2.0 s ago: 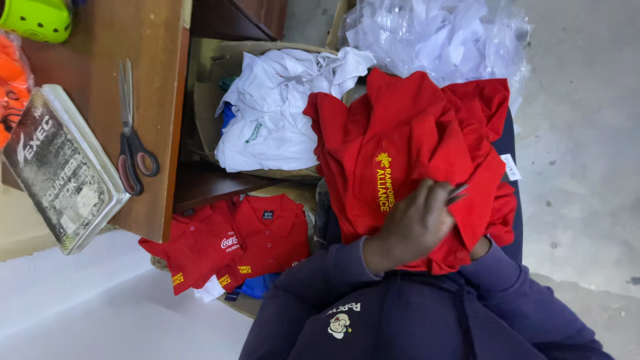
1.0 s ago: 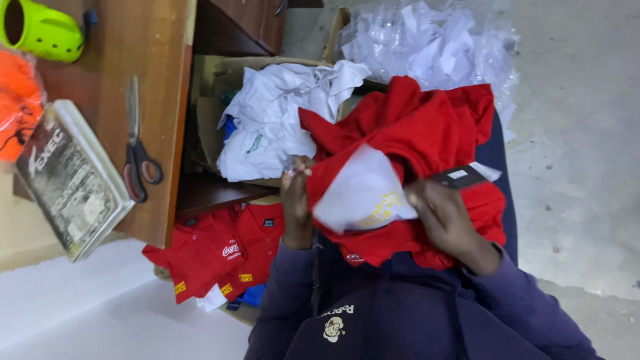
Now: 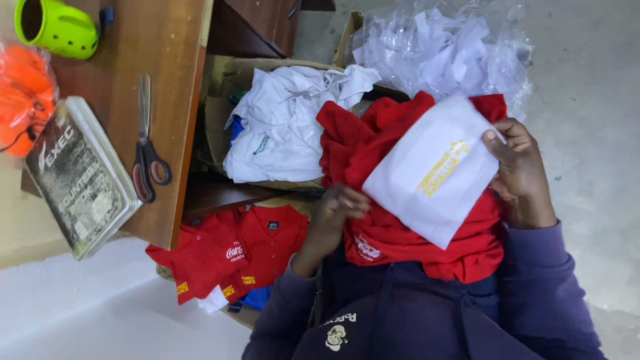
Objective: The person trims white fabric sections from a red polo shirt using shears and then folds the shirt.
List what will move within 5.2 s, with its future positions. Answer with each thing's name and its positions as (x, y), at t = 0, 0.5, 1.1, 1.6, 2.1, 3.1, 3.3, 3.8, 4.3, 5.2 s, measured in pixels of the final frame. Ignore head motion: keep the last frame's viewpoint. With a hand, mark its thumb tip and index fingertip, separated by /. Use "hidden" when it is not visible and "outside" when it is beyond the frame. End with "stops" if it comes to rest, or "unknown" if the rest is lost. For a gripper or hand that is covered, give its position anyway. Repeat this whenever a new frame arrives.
red polo shirt: (410, 185) (408, 179) (416, 176) (408, 177) (407, 179) (418, 183) (416, 182) (416, 181) (412, 178) (410, 164)
large black-handled shears: (145, 145) (145, 145) (145, 145) (145, 145) (140, 144) (313, 215) (382, 262) (363, 274) (377, 254) (405, 244)
pink thread snips: hidden hidden hidden (143, 218) (148, 221) (158, 227) stops
white backing fabric: (437, 170) (444, 192) (462, 187) (456, 189) (458, 182) (470, 193) (464, 193) (459, 194) (458, 208) (473, 216)
left hand: (358, 208)/(362, 200) (406, 212)/(405, 201) (334, 199)/(343, 194) (150, 222)/(146, 221) (152, 170)/(136, 166) (306, 218)/(320, 207) (374, 292)/(366, 274) (343, 303)/(345, 296) (361, 281)/(353, 274) (397, 273)/(374, 265)
right hand: (488, 133)/(490, 134) (480, 147)/(507, 124) (435, 210)/(437, 211) (427, 214)/(430, 210) (426, 208)/(432, 203) (446, 227)/(442, 213) (438, 234)/(435, 229) (430, 229)/(431, 206) (424, 246)/(422, 225) (429, 258)/(424, 237)

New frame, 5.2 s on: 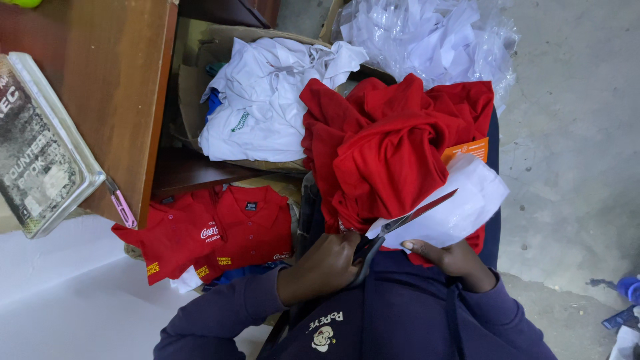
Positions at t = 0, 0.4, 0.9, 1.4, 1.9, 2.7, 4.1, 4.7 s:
red polo shirt: (395, 150) (395, 149) (391, 148) (392, 149) (394, 152) (401, 165) (411, 164) (400, 169)
large black-handled shears: (385, 230) (389, 226) (387, 224) (392, 221) (409, 178) (344, 198) (267, 105) (327, 172)
white backing fabric: (452, 205) (450, 204) (444, 206) (439, 209) (431, 204) (513, 170) (368, 145) (408, 158)
left hand: (376, 258)/(353, 250) (376, 253)/(356, 247) (366, 251)/(355, 250) (378, 252)/(365, 244) (395, 223)/(386, 209) (341, 237)/(334, 225) (332, 152)/(335, 131) (374, 209)/(372, 175)
right hand: (407, 244)/(403, 223) (408, 244)/(400, 233) (407, 247)/(399, 241) (403, 245)/(394, 243) (401, 236)/(395, 221) (500, 150)/(496, 163) (415, 164)/(406, 158) (441, 120)/(464, 137)

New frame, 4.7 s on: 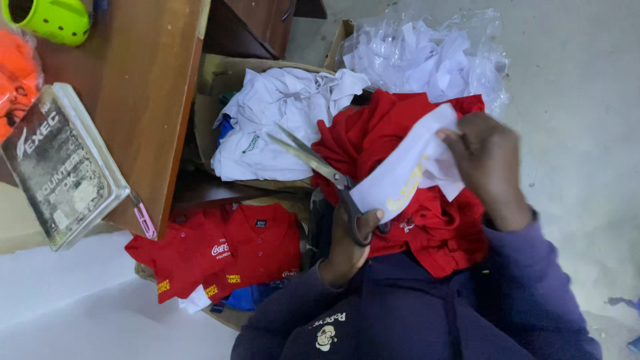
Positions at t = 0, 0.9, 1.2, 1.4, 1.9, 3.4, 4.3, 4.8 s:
red polo shirt: (405, 175) (403, 173) (394, 168) (395, 165) (395, 165) (395, 163) (392, 164) (398, 165)
large black-handled shears: (338, 180) (352, 186) (371, 242) (368, 241) (379, 228) (355, 245) (369, 245) (381, 243)
white backing fabric: (412, 165) (399, 158) (441, 198) (443, 201) (420, 214) (438, 220) (437, 236) (427, 246)
left hand: (383, 211)/(380, 182) (371, 228)/(359, 212) (362, 275)/(356, 259) (346, 281)/(344, 261) (358, 259)/(359, 227) (330, 270)/(330, 261) (339, 272)/(338, 256) (348, 269)/(349, 251)
right hand: (440, 130)/(462, 145) (376, 203)/(379, 201) (436, 193)/(433, 203) (444, 195)/(442, 209) (416, 222)/(414, 226) (410, 208)/(417, 218) (407, 246)/(407, 244) (393, 260)/(391, 251)

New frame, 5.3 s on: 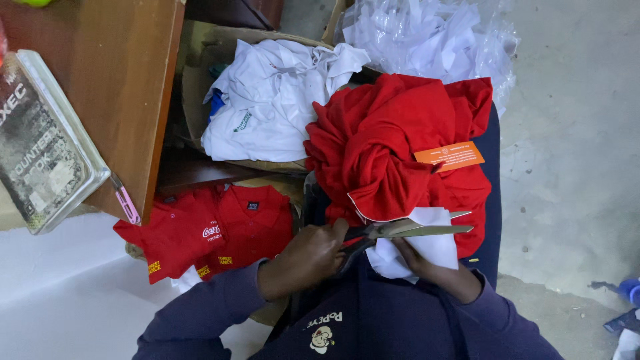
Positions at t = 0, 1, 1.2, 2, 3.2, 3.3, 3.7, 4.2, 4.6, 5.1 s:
red polo shirt: (398, 152) (409, 155) (410, 156) (409, 161) (276, 78) (280, 82) (263, 105) stops
red polo shirt: hidden hidden hidden hidden (404, 214) (404, 214) (404, 214) (404, 214) (404, 214) (407, 183)
large black-handled shears: (378, 231) (341, 247) (341, 251) (368, 248) (235, 59) (246, 69) (343, 138) (344, 151) (329, 139) (368, 159)
white backing fabric: (415, 242) (438, 261) (428, 265) (404, 270) (490, 126) (492, 104) (475, 55) (482, 52) hidden hidden
left hand: (343, 253)/(344, 233) (312, 265)/(315, 252) (304, 276)/(307, 262) (333, 277)/(330, 262) (229, 101)/(206, 81) (242, 104)/(217, 84) (356, 178)/(361, 172) (361, 196)/(366, 190) (355, 181)/(353, 174) (380, 213)/(370, 186)
right hand: (384, 241)/(382, 232) (426, 233)/(426, 232) (415, 245)/(419, 244) (397, 248)/(399, 256) (500, 105)/(500, 105) (502, 77)/(504, 81) (464, 63)/(480, 55) (463, 92)/(479, 71) (476, 113)/(467, 103) (420, 196)/(425, 202)

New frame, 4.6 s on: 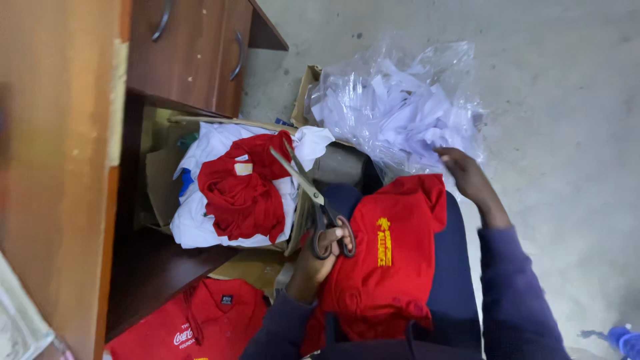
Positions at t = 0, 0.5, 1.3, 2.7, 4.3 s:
red polo shirt: (385, 260) (387, 227) (400, 202) (383, 217) (381, 221)
large black-handled shears: (317, 198) (351, 211) (355, 194) (337, 195) (331, 190)
left hand: (344, 231)/(342, 225) (369, 257)/(357, 235) (387, 246)/(380, 201) (382, 240)/(380, 204) (347, 211)/(357, 205)
right hand: (440, 161)/(431, 152) (401, 238)/(407, 242) (400, 192)/(395, 173) (391, 230)/(381, 218) (410, 216)/(407, 204)

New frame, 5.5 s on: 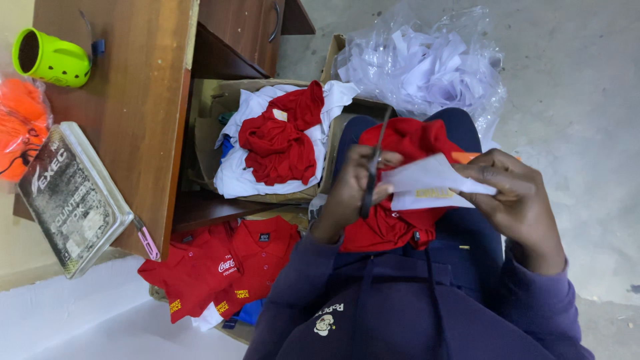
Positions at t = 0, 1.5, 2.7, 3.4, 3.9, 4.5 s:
red polo shirt: (395, 185) (401, 177) (389, 188) (386, 166) (382, 170) (377, 174)
large black-handled shears: (375, 165) (325, 166) (362, 100) (378, 223) (374, 226) (392, 215)
white backing fabric: (432, 183) (377, 171) (416, 168) (454, 136) (454, 143) (450, 164)
left hand: (394, 190)/(383, 158) (368, 196)/(356, 162) (371, 127)/(358, 111) (379, 245)/(373, 232) (369, 262)/(361, 249) (385, 251)/(373, 234)
right hand: (456, 188)/(455, 167) (368, 248)/(379, 192) (439, 198)/(432, 205) (458, 170)/(449, 152) (448, 176)/(444, 167) (429, 207)/(423, 190)

